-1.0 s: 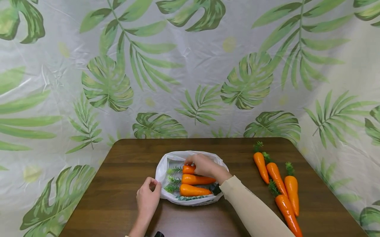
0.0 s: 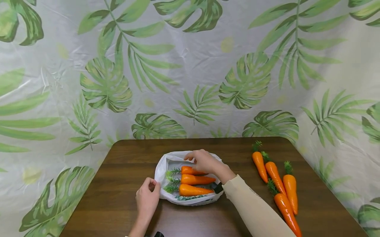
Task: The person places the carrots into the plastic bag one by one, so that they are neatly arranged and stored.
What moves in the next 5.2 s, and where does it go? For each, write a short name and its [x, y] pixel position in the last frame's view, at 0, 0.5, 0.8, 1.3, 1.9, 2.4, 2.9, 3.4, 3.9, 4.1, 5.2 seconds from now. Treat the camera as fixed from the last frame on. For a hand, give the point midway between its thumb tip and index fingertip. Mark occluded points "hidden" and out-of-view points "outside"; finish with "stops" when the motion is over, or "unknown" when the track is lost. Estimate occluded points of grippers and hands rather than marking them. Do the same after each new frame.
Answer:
right hand: [191, 162] [196, 157] [202, 155] [217, 154] [244, 158] [264, 171] [274, 183] [279, 194] [275, 200] [273, 201] [267, 198]

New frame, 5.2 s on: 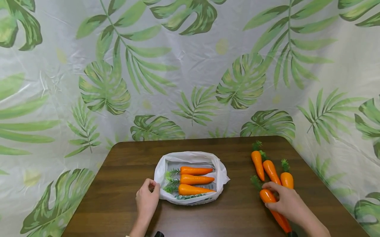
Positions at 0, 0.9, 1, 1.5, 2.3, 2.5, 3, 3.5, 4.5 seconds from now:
orange carrot with green top: [274, 208] [263, 195] [261, 192] [250, 181] [233, 169] [227, 166] [213, 160] [199, 152] [186, 157]
right hand: [265, 196] [253, 182] [251, 179] [242, 171] [227, 165] [222, 164] [209, 159] [195, 153] [184, 158]

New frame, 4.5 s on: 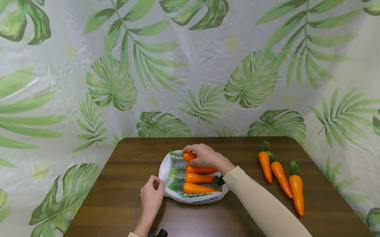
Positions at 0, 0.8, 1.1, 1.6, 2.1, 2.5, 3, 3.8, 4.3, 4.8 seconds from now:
orange carrot with green top: [192, 157] [194, 161] [194, 163] [195, 163] [195, 163] [200, 163] stops
right hand: [189, 157] [192, 159] [193, 160] [196, 159] [195, 159] [194, 156] [202, 151] [231, 147] [249, 148] [258, 151]

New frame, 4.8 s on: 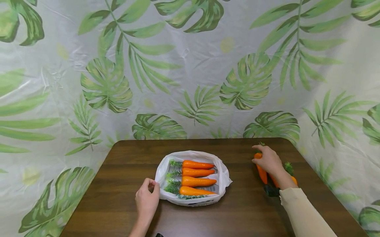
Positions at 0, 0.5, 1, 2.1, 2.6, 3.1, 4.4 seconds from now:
orange carrot with green top: [261, 169] [257, 168] [253, 169] [247, 163] [242, 158] [232, 154] [205, 154]
right hand: [253, 153] [252, 156] [248, 159] [243, 150] [238, 145] [228, 142] [202, 146]

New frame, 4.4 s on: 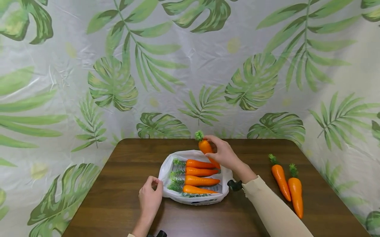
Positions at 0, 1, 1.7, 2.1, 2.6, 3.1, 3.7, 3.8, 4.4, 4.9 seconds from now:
orange carrot with green top: [209, 153] [203, 164] [203, 165] [206, 165] stops
right hand: [206, 146] [202, 162] [204, 162] [210, 157] [227, 154] [250, 153] [264, 159] [265, 159] [271, 164] [270, 166]

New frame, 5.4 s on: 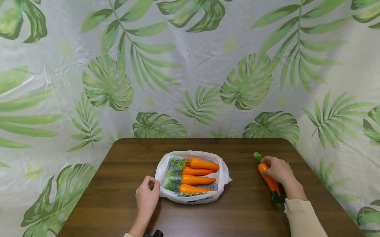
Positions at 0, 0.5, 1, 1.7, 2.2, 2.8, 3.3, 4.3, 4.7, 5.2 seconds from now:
orange carrot with green top: [269, 179] [267, 179] [267, 180] [266, 175] [260, 171] [250, 170] [239, 167] [207, 158] [206, 161] [204, 166]
right hand: [263, 167] [261, 168] [260, 169] [257, 163] [252, 157] [242, 155] [232, 155] [205, 152] [203, 157] [202, 164]

